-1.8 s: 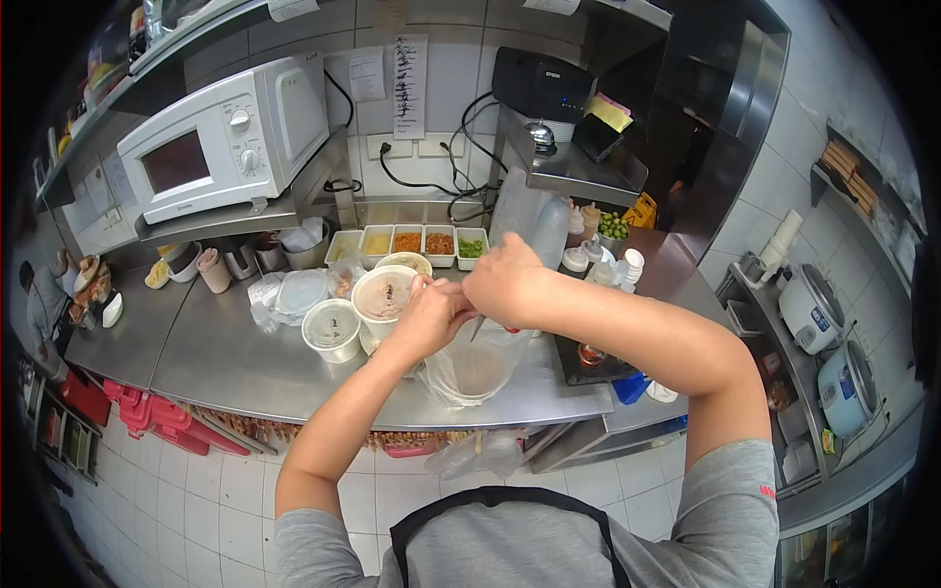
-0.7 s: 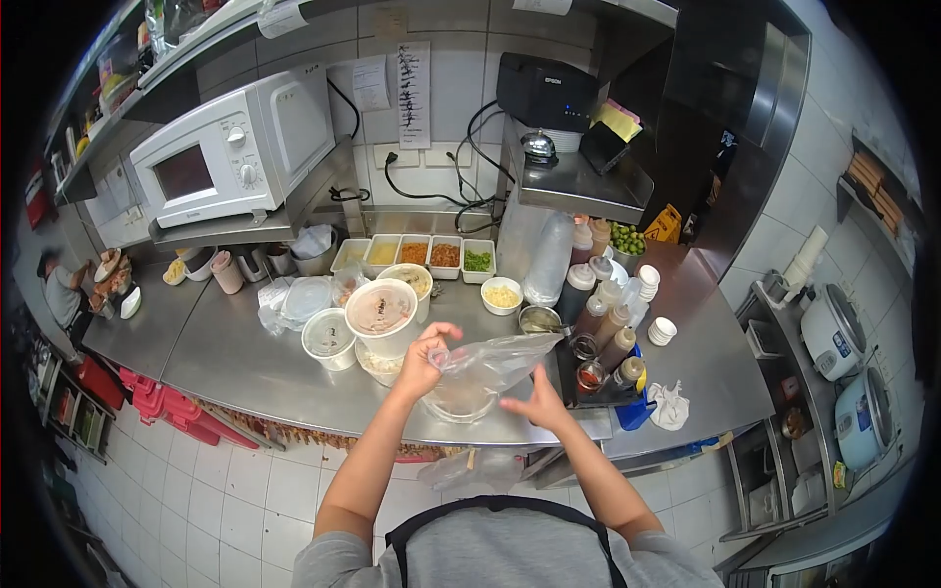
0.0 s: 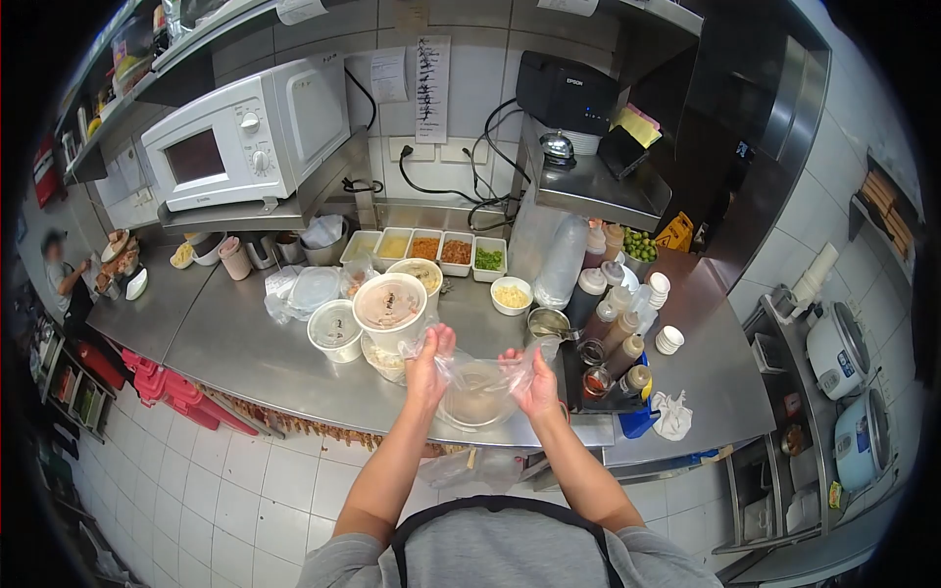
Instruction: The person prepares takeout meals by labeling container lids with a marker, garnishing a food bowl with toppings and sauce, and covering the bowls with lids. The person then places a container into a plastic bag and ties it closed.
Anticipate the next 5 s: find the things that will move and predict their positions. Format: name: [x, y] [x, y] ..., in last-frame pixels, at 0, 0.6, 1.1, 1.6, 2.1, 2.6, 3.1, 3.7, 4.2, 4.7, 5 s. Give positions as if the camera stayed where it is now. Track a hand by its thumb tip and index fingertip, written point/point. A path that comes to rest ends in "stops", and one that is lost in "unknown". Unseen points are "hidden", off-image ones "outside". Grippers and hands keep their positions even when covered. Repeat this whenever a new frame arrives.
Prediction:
left hand: [429, 331]/[434, 326] [437, 349]/[452, 364] [523, 391]/[515, 365] [475, 384]/[480, 378] [479, 348]/[487, 367] [483, 362]/[488, 379] [465, 361]/[460, 372] [471, 355]/[464, 362] [480, 392]/[477, 351] [479, 363]/[484, 371] [481, 354]/[478, 358]
right hand: [539, 350]/[520, 347] [515, 355]/[503, 367] [488, 384]/[477, 349] [490, 380]/[484, 377] [491, 376]/[493, 373] [533, 383]/[528, 377] [471, 394]/[471, 404] [472, 376]/[477, 373] [482, 377]/[476, 378] [486, 374]/[484, 373] [504, 395]/[493, 388]

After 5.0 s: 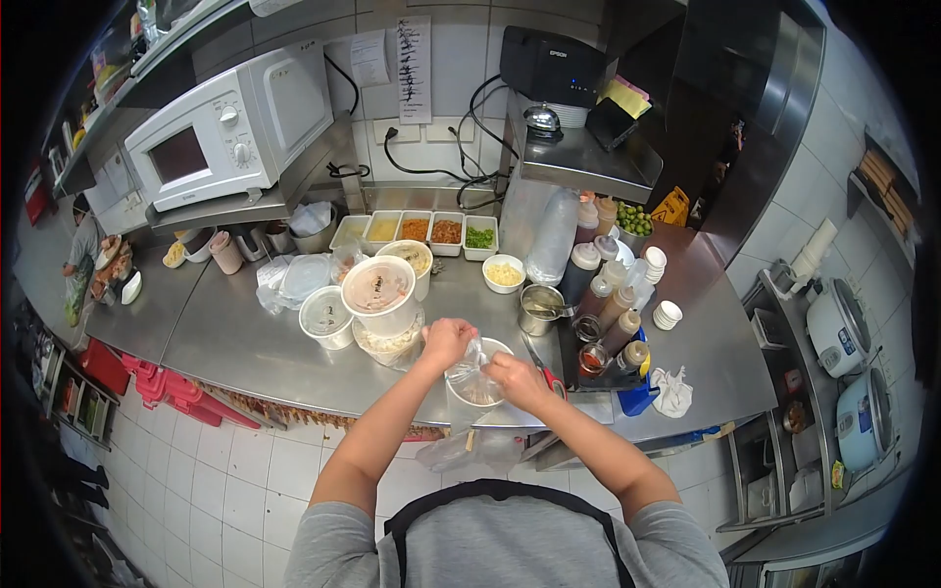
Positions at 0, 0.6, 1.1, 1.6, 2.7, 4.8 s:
red-handled scissors: [545, 372] [545, 372] [545, 372] [542, 379] [495, 354] hidden
clear plastic bag: [473, 375] [478, 369] [473, 348] [482, 351] [463, 362] [460, 360]
left hand: [473, 334]/[470, 338] [470, 321]/[461, 297] [484, 350]/[475, 321] [480, 361]/[480, 331] [484, 324]/[490, 319] [362, 504]/[376, 519]
right hand: [497, 375]/[486, 368] [564, 298]/[563, 271] [527, 327]/[534, 331] [543, 392]/[548, 388] [500, 366]/[506, 346] [645, 167]/[663, 162]

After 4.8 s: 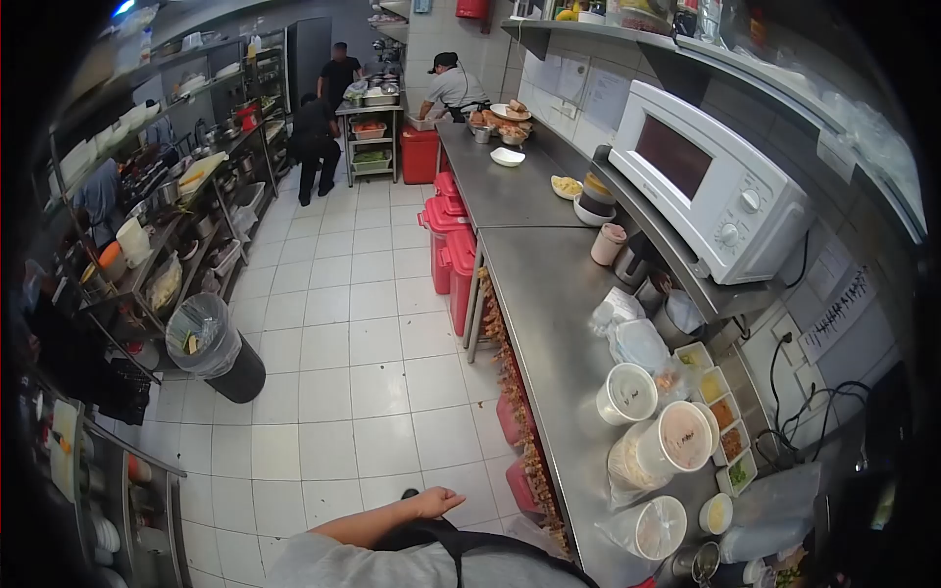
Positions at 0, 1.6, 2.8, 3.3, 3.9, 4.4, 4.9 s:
black smartphone: hidden hidden [431, 117] [452, 138] [455, 143] [456, 127] [456, 132]
left hand: [465, 497]/[451, 511] [302, 251]/[295, 259] [408, 121]/[406, 124] [433, 130]/[431, 134] [467, 102]/[465, 105] [457, 113]/[456, 116] [480, 77]/[483, 77]

